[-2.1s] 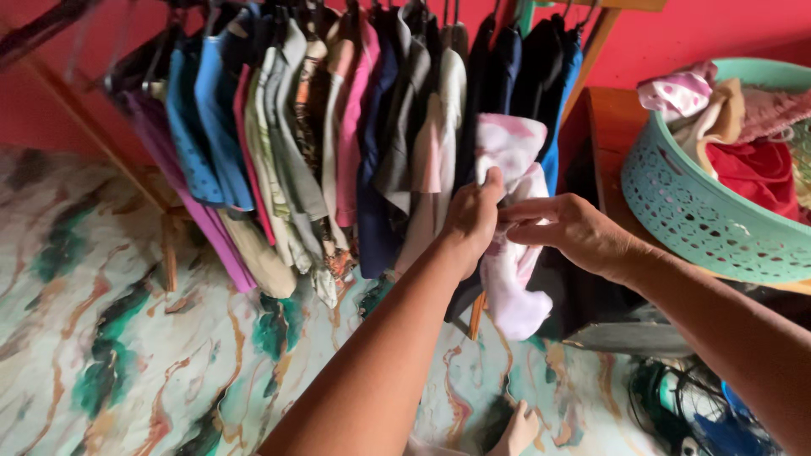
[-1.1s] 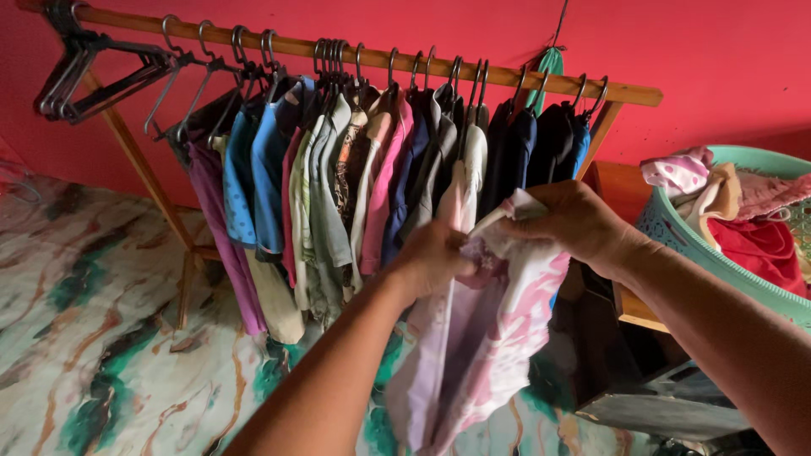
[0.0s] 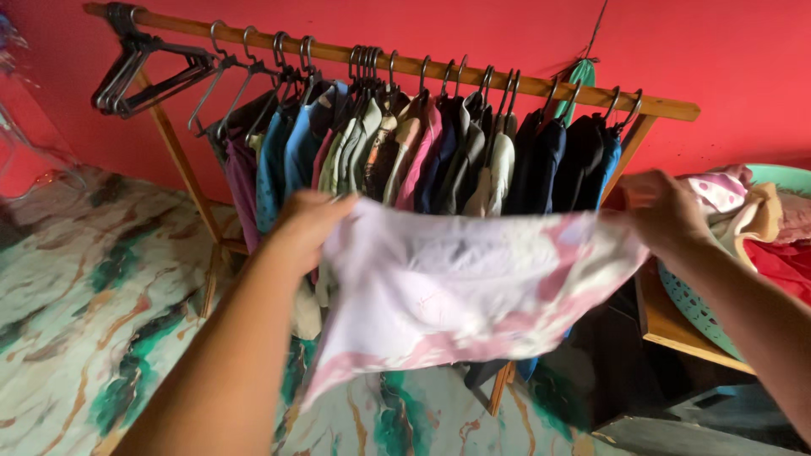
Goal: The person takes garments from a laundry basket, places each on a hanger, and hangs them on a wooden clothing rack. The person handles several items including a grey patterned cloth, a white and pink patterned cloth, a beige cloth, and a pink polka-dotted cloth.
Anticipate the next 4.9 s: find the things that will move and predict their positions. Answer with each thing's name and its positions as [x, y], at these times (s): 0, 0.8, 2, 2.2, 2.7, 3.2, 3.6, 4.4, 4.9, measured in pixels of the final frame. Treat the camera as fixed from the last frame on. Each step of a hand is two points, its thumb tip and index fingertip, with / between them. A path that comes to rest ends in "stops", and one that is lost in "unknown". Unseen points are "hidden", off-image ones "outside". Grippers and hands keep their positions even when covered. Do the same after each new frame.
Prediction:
white and pink floral cloth: [463, 289] [398, 238] [217, 218] [168, 189] [100, 213] [70, 211] [63, 211] [75, 239] [120, 185]
left hand: [354, 201]/[350, 210] [364, 72]/[372, 64] outside outside outside outside [12, 106]/[24, 116] [61, 135]/[68, 149] [100, 163]/[112, 158]
right hand: [606, 211]/[624, 184] [408, 181]/[435, 168] [324, 115]/[338, 121] [299, 110]/[314, 112] [269, 127]/[280, 134] [209, 106]/[217, 115] [45, 110]/[58, 117] [66, 169]/[74, 148] [122, 128]/[124, 126]

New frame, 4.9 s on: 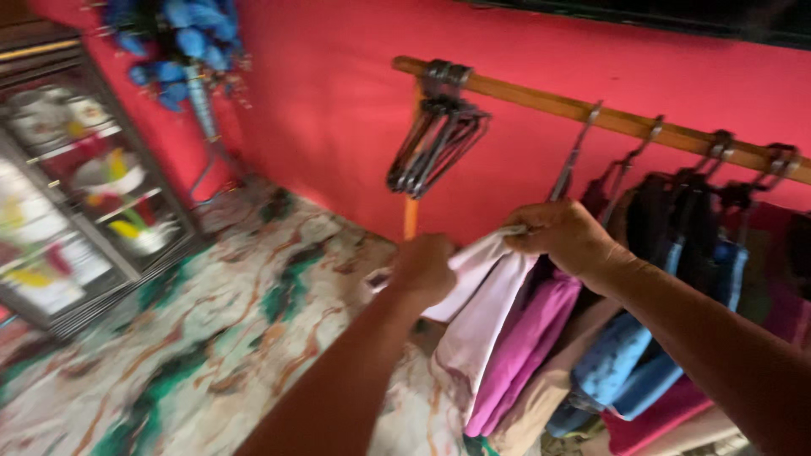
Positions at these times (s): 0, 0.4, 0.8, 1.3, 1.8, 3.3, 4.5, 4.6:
white and pink floral cloth: [482, 310] [495, 307] [484, 268] [473, 269] [418, 270] [432, 253] [553, 358] [562, 367]
black plastic hanger: hidden hidden hidden hidden hidden [538, 187] [563, 246] [580, 252]
left hand: [447, 269]/[452, 260] [448, 217]/[434, 215] [458, 177]/[456, 178] [443, 226]/[471, 176] [451, 218]/[455, 209] [457, 210]/[455, 209] [570, 313]/[594, 286] [545, 307]/[555, 285]
right hand: [509, 244]/[504, 238] [590, 236]/[589, 238] [601, 236]/[600, 231] [508, 207]/[514, 201] [491, 195]/[478, 196] [527, 240]/[526, 247] [615, 316]/[630, 318] [627, 319]/[641, 327]

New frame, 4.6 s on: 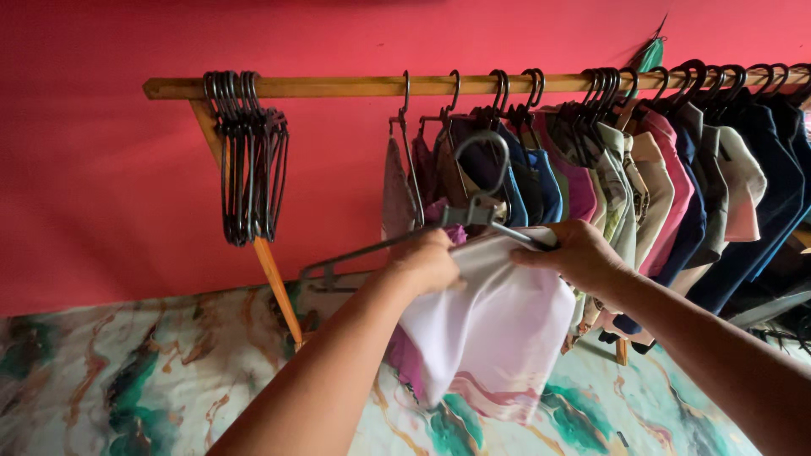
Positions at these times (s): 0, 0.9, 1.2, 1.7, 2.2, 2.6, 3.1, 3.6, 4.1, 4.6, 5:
white and pink floral cloth: [494, 323] [482, 318] [502, 292] [488, 263] [462, 260] [472, 207] [499, 247] [544, 273] [529, 271] [488, 285] [476, 259]
black plastic hanger: [456, 222] [468, 170] [492, 144] [510, 151] [460, 151] [425, 137] [421, 149] [382, 208] [435, 182] [489, 141] [469, 121]
left hand: [456, 283]/[448, 258] [456, 204]/[446, 204] [455, 245]/[422, 212] [446, 199]/[447, 202] [412, 185]/[395, 203] [403, 162]/[395, 190] [417, 167]/[415, 196] [443, 193]/[433, 208] [458, 183]/[446, 198] [455, 186]/[445, 175] [415, 150]/[405, 159]
right hand: [518, 259]/[525, 258] [538, 247]/[536, 242] [550, 232]/[551, 238] [550, 245]/[556, 245] [566, 223]/[561, 193] [544, 244]/[541, 220] [545, 237]/[532, 241] [588, 176]/[569, 186] [567, 239]/[578, 252] [533, 241]/[546, 239] [530, 209]/[557, 193]

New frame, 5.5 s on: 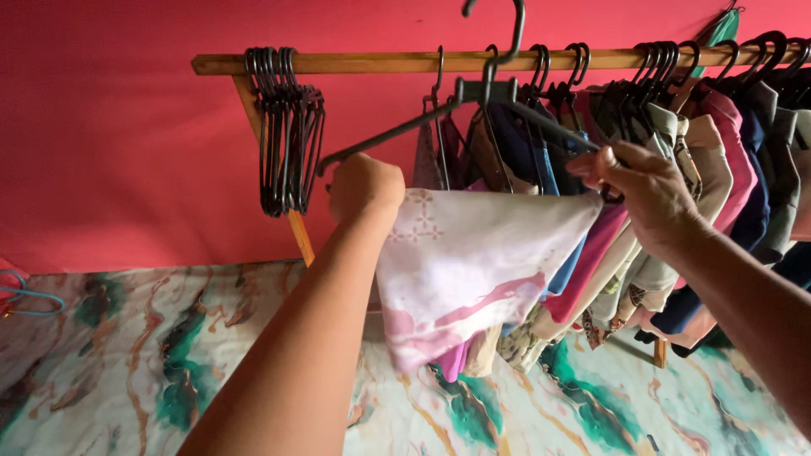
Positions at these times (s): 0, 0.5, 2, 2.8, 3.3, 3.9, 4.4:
white and pink floral cloth: [475, 260] [483, 246] [452, 266] [399, 225] [387, 216] [355, 180] [355, 180]
black plastic hanger: [482, 101] [480, 75] [437, 108] [445, 91] [416, 97] [401, 119] [401, 119]
left hand: [377, 162]/[373, 166] [397, 167]/[399, 168] [485, 212]/[477, 202] [331, 187]/[338, 178] [384, 220]/[390, 221] [390, 222]/[396, 215] [455, 233]/[463, 230]
right hand: [602, 156]/[584, 169] [590, 144]/[589, 173] [549, 162]/[544, 189] [538, 146]/[532, 176] [472, 155]/[471, 168] [433, 222]/[434, 218] [498, 250]/[495, 251]

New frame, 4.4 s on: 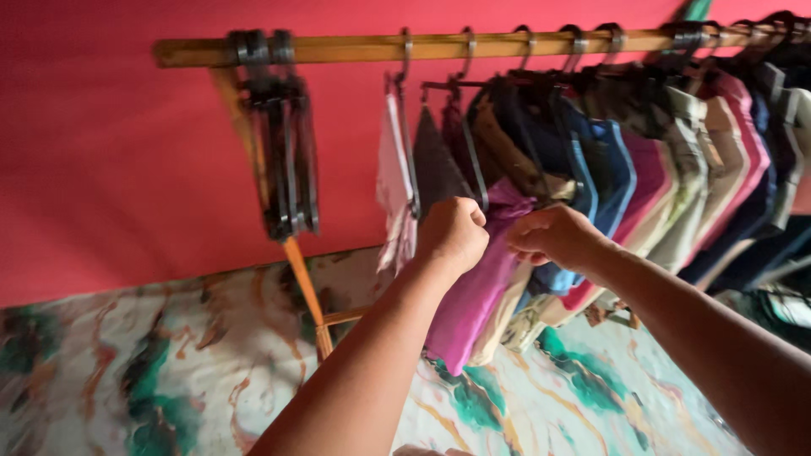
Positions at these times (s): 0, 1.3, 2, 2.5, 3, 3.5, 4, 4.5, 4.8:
left hand: [474, 228]/[480, 223] outside outside outside outside outside outside outside outside
right hand: [514, 241]/[508, 241] outside outside outside outside outside outside outside outside

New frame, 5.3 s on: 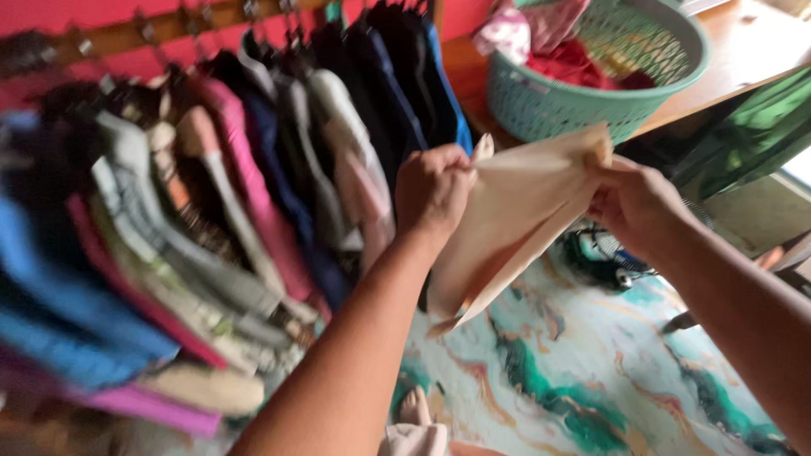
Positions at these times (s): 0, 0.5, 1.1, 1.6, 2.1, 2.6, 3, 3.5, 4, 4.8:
beige cloth: [513, 215] [455, 289] [280, 339] [187, 419] [168, 404] [222, 376] [232, 376] [246, 453] outside [181, 445]
left hand: [470, 173]/[465, 174] [391, 280]/[383, 256] [49, 379]/[52, 374] outside outside outside [144, 274]/[141, 269] [224, 276]/[237, 283] [180, 313]/[169, 319] [230, 425]/[216, 373]
right hand: [589, 163]/[573, 154] [490, 163]/[493, 153] [431, 157]/[437, 147] [401, 208]/[417, 200] [440, 184]/[434, 191] [363, 173]/[367, 181] [233, 233]/[246, 225] [202, 320]/[153, 276] [209, 336]/[172, 294] [195, 269]/[167, 240]

